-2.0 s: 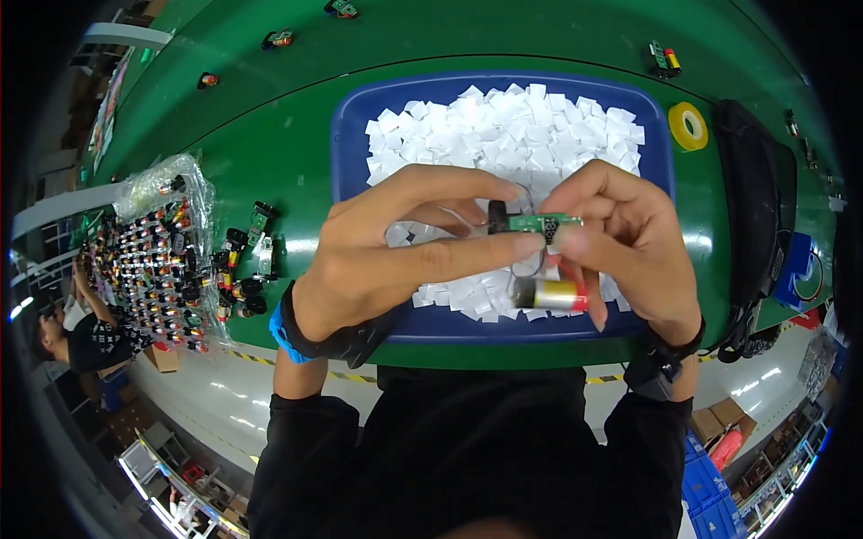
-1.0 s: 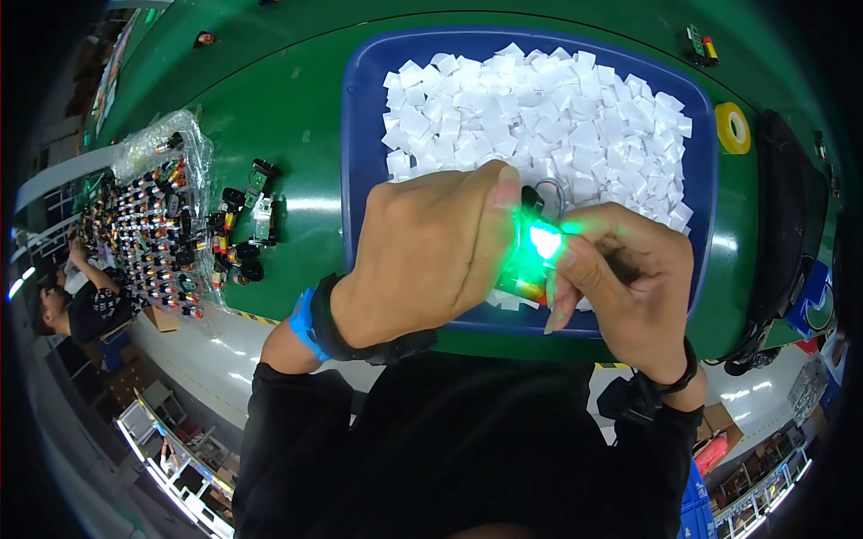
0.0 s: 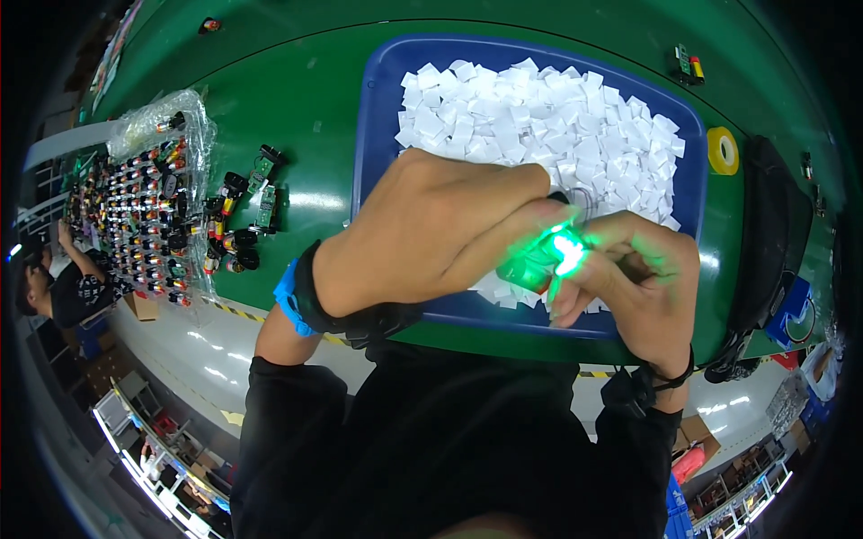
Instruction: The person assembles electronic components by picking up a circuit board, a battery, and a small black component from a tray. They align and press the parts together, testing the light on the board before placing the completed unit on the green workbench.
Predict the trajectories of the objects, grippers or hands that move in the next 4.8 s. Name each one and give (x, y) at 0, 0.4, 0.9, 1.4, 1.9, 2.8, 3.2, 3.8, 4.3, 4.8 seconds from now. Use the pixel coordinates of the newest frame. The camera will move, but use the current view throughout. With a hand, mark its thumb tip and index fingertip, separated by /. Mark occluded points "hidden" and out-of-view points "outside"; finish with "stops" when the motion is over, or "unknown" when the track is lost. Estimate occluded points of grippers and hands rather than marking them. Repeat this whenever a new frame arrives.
green circuit board with battery and black cap: (556, 248) (552, 232) (563, 215) (559, 232) (560, 224) (566, 222) (568, 225) (574, 209) (571, 214) (578, 222)
left hand: (534, 205)/(523, 200) (543, 206)/(518, 200) (537, 189)/(526, 184) (518, 236)/(581, 177) (527, 240)/(569, 161) (535, 234)/(569, 156) (519, 226)/(553, 160) (514, 207)/(572, 145) (477, 214)/(560, 151) (475, 217)/(566, 157)
right hand: (567, 257)/(560, 246) (565, 239)/(551, 223) (581, 231)/(566, 213) (586, 240)/(565, 227) (582, 244)/(569, 234) (593, 237)/(579, 226) (593, 240)/(579, 229) (591, 225)/(575, 211) stops

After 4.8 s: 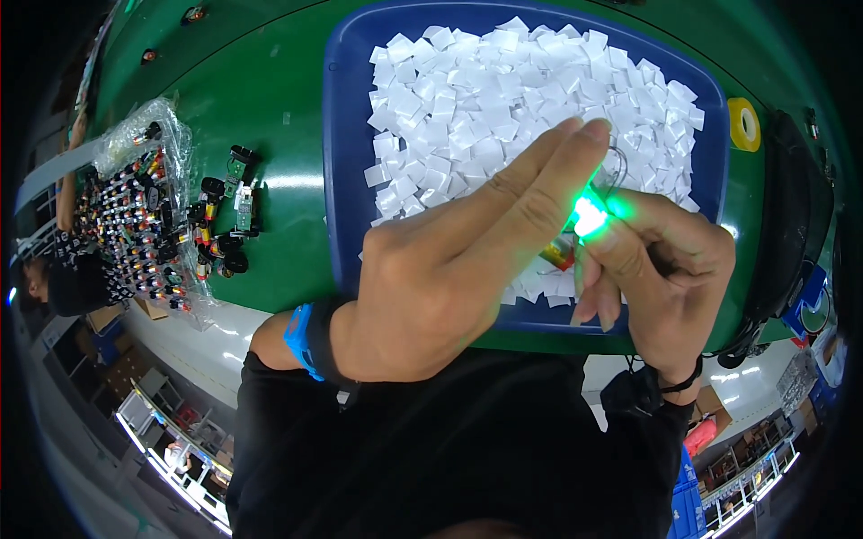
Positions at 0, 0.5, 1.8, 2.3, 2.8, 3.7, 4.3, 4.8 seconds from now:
green circuit board with battery and black cap: (584, 216) (591, 192) (580, 170) (589, 171) (573, 190) (574, 209) (575, 230) (539, 218)
left hand: (460, 210)/(567, 136) (519, 195)/(584, 113) (508, 195)/(534, 144) (568, 235)/(567, 171) (547, 245)/(572, 186) (568, 230)/(559, 213) (520, 226)/(541, 223) (511, 154)/(551, 177)
right hand: (594, 223)/(575, 204) (604, 206)/(581, 181) (597, 200)/(581, 193) (618, 202)/(629, 185) (608, 212)/(632, 183) (625, 205)/(636, 163) (576, 238)/(597, 203) (563, 261)/(579, 238)

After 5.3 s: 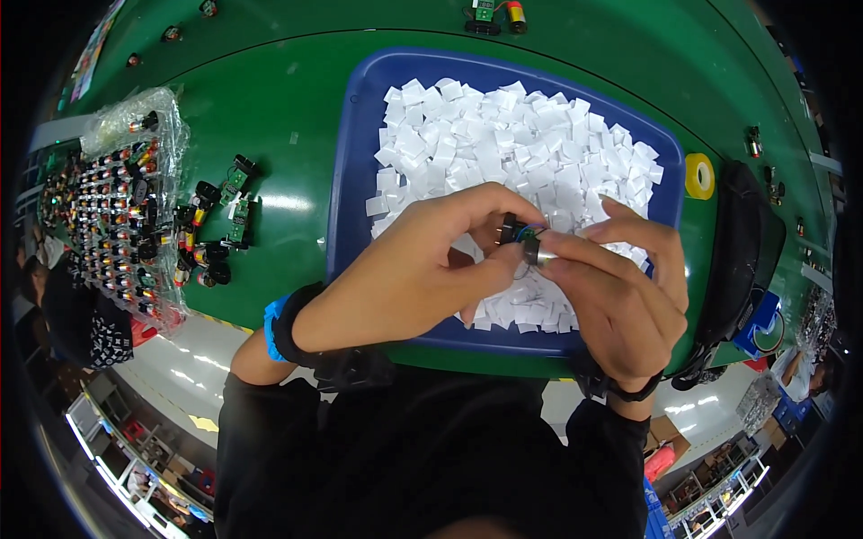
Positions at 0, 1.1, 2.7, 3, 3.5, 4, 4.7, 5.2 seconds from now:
green circuit board with battery and black cap: (526, 241) (601, 238) outside stops
green circuit board with battery and black cap: (492, 16) (492, 16) (462, 4) (499, 50) (591, 231) (558, 189) (566, 236) (548, 245)
left hand: (506, 262)/(538, 232) (521, 263)/(542, 206) (452, 24)/(427, 2) (536, 185)/(537, 160) (577, 260)/(531, 225) (535, 224)/(543, 187) (509, 242)/(520, 225) (534, 212)/(557, 196)
right hand: (548, 277)/(563, 259) (553, 300)/(589, 265) (554, 280)/(543, 251) (611, 239)/(624, 209) (643, 251)/(638, 230) (579, 231)/(593, 215) (558, 257)/(576, 208) (553, 259)/(575, 253)

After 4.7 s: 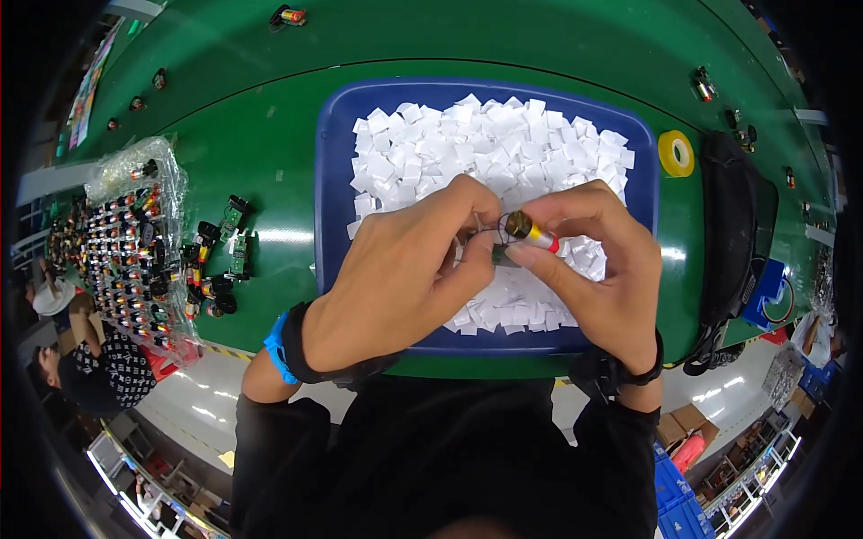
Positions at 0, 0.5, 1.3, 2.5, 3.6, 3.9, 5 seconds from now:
green circuit board with battery and black cap: (519, 237) (492, 248) (495, 238) (515, 193) (282, 26) stops
green circuit board with battery and black cap: (235, 212) (235, 212) (235, 212) (235, 212) (235, 212) (235, 212) (536, 210)
left hand: (474, 250)/(482, 232) (480, 219)/(507, 200) (491, 268)/(500, 207) (509, 201)/(512, 144) (298, 166)/(288, 153) (381, 130)/(373, 106) (507, 237)/(519, 209)
right hand: (521, 259)/(531, 209) (515, 262)/(526, 253) (520, 254)/(545, 233) (562, 233)/(536, 210) (515, 254)/(501, 226) (543, 237)/(534, 207) (552, 243)/(543, 204)

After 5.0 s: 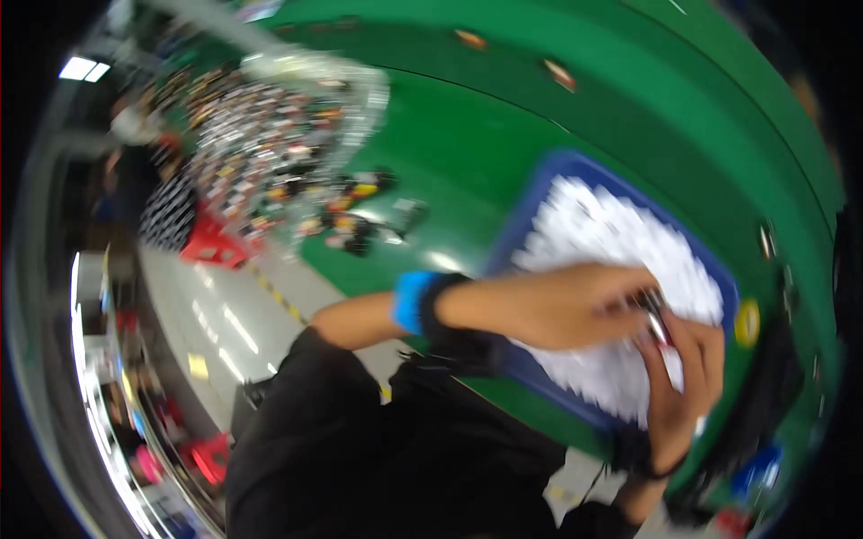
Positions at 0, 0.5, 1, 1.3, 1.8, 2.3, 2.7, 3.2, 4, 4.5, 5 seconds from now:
green circuit board with battery and black cap: (654, 315) (640, 320) (648, 333) (668, 303) (688, 324) (675, 317) (669, 315) (664, 308) (655, 327) (645, 331) (646, 325)
left hand: (643, 321)/(652, 308) (633, 320)/(648, 295) (647, 334)/(657, 323) (635, 330)/(632, 333) (643, 321)/(640, 340) (640, 330)/(633, 316) (639, 335)/(644, 317) (646, 316)/(649, 310) (620, 318)/(626, 319) (621, 317)/(644, 310) (618, 352)/(646, 329)
right hand: (650, 344)/(666, 312) (673, 324)/(676, 303) (699, 339)/(697, 319) (702, 317)/(686, 302) (687, 334)/(694, 318) (701, 333)/(680, 330) (702, 324)/(715, 310) (662, 355)/(669, 339) (642, 352)/(668, 327) (638, 355)/(656, 338) (650, 353)/(662, 346)

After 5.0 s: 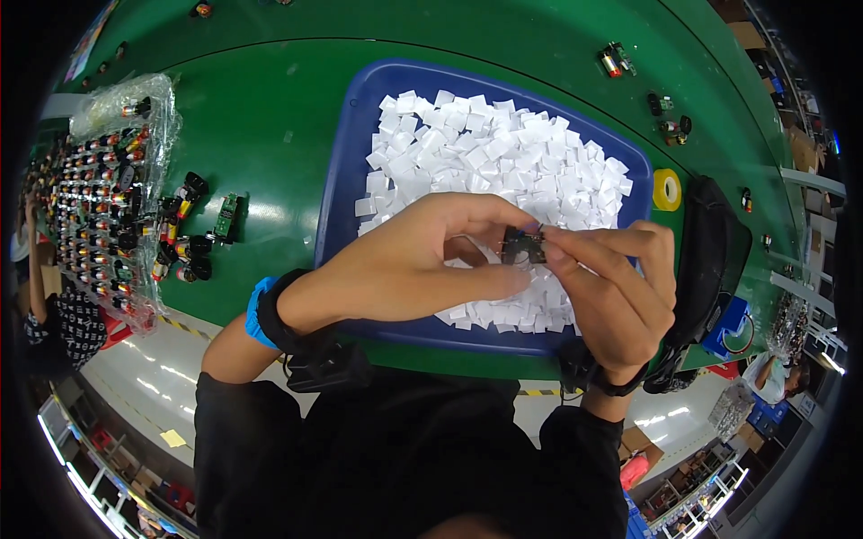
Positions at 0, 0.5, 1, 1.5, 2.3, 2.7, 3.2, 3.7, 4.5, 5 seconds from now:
green circuit board with battery and black cap: (525, 247) (537, 245) (549, 231) (551, 228) (491, 37) outside outside outside outside hidden
green circuit board with battery and black cap: (616, 59) (616, 59) (616, 59) (616, 59) (576, 47) (621, 168) (565, 237) (564, 222) (539, 249) (520, 244)
left hand: (509, 275)/(538, 235) (518, 281)/(537, 231) (523, 263)/(544, 206) (530, 252)/(550, 205) (586, 33)/(576, 17) (557, 169)/(590, 151) (503, 242)/(512, 216) (512, 222)/(511, 202) (508, 208)/(526, 208) (504, 271)/(530, 226)
right hand: (552, 262)/(563, 255) (550, 266)/(566, 252) (541, 275)/(566, 248) (547, 257)/(540, 228) (558, 245)/(571, 208) (591, 223)/(585, 198) (549, 246)/(559, 228) (581, 226)/(596, 206) (535, 275)/(550, 261) (536, 270)/(547, 246)

